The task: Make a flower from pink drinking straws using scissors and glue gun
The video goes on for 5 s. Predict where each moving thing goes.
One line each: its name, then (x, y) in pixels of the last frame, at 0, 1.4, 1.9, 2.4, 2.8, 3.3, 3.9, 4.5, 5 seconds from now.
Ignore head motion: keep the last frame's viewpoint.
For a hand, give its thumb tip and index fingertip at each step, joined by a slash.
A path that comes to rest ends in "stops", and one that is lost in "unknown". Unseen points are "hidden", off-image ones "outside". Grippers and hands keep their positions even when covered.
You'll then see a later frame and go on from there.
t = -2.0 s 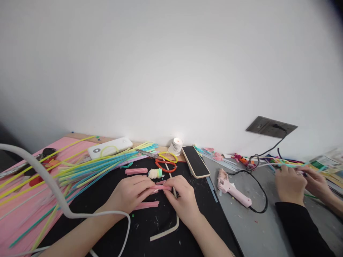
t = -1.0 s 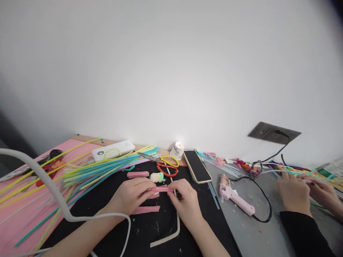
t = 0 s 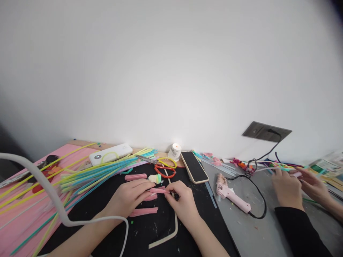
short pink straw piece: (159, 191) (158, 193) (158, 194) (158, 193) (158, 193) (159, 193) (163, 186) (168, 182) (161, 188)
left hand: (149, 190)/(153, 186) (151, 192)/(154, 195) (150, 193)/(154, 195) (151, 192)/(154, 194) (151, 192)/(152, 192) (150, 191)/(152, 195) (148, 185)/(149, 180) (144, 179)/(139, 189) (143, 176)/(137, 189)
right hand: (168, 192)/(165, 194) (167, 194)/(163, 197) (167, 194)/(163, 198) (166, 194)/(164, 198) (167, 194)/(164, 197) (167, 195)/(164, 197) (172, 190)/(169, 192) (175, 187)/(171, 188) (168, 192)/(164, 192)

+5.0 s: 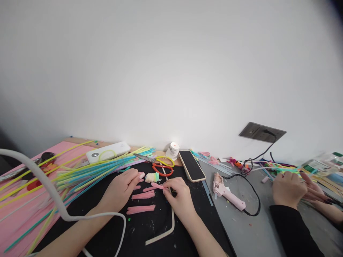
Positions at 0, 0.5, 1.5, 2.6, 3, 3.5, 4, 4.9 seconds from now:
short pink straw piece: (159, 186) (157, 184) hidden (155, 190) (153, 187) (149, 195) (158, 186) (162, 188)
short pink straw piece: (143, 195) (145, 194) (151, 197) (150, 197) (149, 175) (145, 170) (145, 171) (154, 190)
short pink straw piece: (143, 198) (143, 198) (151, 200) (151, 199) (157, 189) (149, 184) (149, 187) hidden
left hand: (140, 174)/(134, 186) (140, 195)/(140, 198) (146, 199)/(147, 202) (146, 190)/(149, 197) (140, 178)/(146, 178) (138, 174)/(142, 175) (138, 174)/(142, 175) (148, 190)/(157, 191)
right hand: (166, 190)/(162, 190) (166, 187)/(161, 187) (160, 194)/(155, 188) (161, 193)/(157, 193) (168, 188)/(163, 187) (163, 193)/(158, 193) (171, 188)/(164, 186) (164, 192)/(160, 190)

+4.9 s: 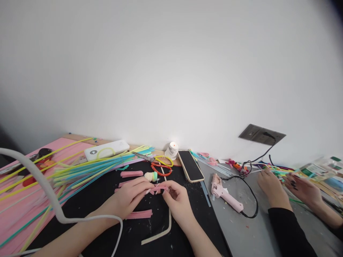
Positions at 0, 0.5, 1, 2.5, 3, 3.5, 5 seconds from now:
short pink straw piece: (160, 188) (159, 187) (154, 194) (156, 188) (157, 191) (158, 190) (154, 187)
short pink straw piece: (152, 189) (151, 189) (151, 196) (149, 194) (148, 198) (148, 197) (152, 191)
left hand: (146, 189)/(155, 190) (146, 188)/(149, 192) (147, 194)/(151, 199) (148, 189)/(149, 195) (149, 191)/(150, 198) (149, 190)/(149, 198) (149, 187)/(143, 198)
right hand: (163, 191)/(158, 190) (163, 189)/(159, 189) (160, 195)/(155, 195) (163, 188)/(160, 185) (164, 187)/(160, 188) (163, 192)/(160, 188) (165, 189)/(167, 199)

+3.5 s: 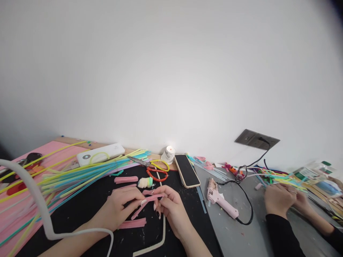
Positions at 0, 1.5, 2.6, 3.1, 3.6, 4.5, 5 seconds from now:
pink hot glue gun: (220, 198) (220, 198) (219, 196) (220, 180) (190, 180) (162, 192) (163, 192)
short pink straw piece: (152, 198) (149, 195) (147, 187) (149, 185) (145, 186) (142, 183) (141, 183)
short pink straw piece: (142, 206) (146, 199) (144, 185) (147, 180) (143, 181) stops
left hand: (143, 198)/(143, 206) (143, 194)/(137, 206) (137, 188)/(132, 200) (136, 186)/(138, 194) (134, 183)/(139, 186) (132, 185)/(139, 181) (130, 183)/(138, 181)
right hand: (158, 200)/(154, 195) (159, 196)/(162, 207) (223, 202)/(221, 191) (217, 187)/(216, 185) (184, 183)/(182, 184) (158, 201)/(158, 207) unknown

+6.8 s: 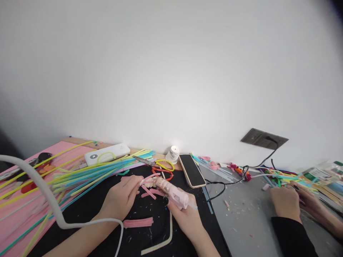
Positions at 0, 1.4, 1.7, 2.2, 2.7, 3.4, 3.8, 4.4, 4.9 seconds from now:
pink hot glue gun: (171, 191) hidden (167, 195) (168, 195) (165, 197) (182, 184) (211, 190) (215, 189) (215, 183)
short pink straw piece: (149, 180) (149, 178) (150, 179) (150, 179) (150, 179) (144, 175) stops
short pink straw piece: (149, 176) (149, 174) (150, 176) (149, 175) (150, 176) (143, 170) stops
left hand: (136, 182)/(143, 180) (136, 181)/(142, 181) (138, 183)/(144, 180) (137, 181)/(143, 180) (138, 182)/(145, 180) (132, 178)/(135, 179) stops

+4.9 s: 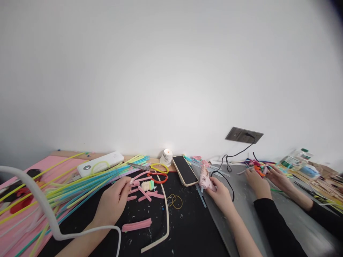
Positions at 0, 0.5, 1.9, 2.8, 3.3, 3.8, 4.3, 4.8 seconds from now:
pink hot glue gun: (206, 178) (206, 181) (209, 189) stops
short pink straw piece: (141, 179) (140, 179) (149, 192) (151, 193) stops
short pink straw piece: (139, 175) (139, 175) (149, 189) (151, 190) (151, 191) (152, 191) (151, 193) (150, 194)
left hand: (129, 183)/(132, 185) (129, 182)/(132, 185) (138, 190)/(140, 198) (140, 191)/(143, 196) (141, 191)/(143, 197) (145, 195)/(147, 187) (143, 196)/(146, 194) (143, 196)/(146, 197)
right hand: (208, 188)/(207, 181) (209, 189)/(206, 182) (156, 191)/(153, 191) (154, 192)/(154, 194) (154, 191)/(155, 195) (155, 190)/(156, 194) (154, 193)/(154, 197) (155, 193)/(155, 197)

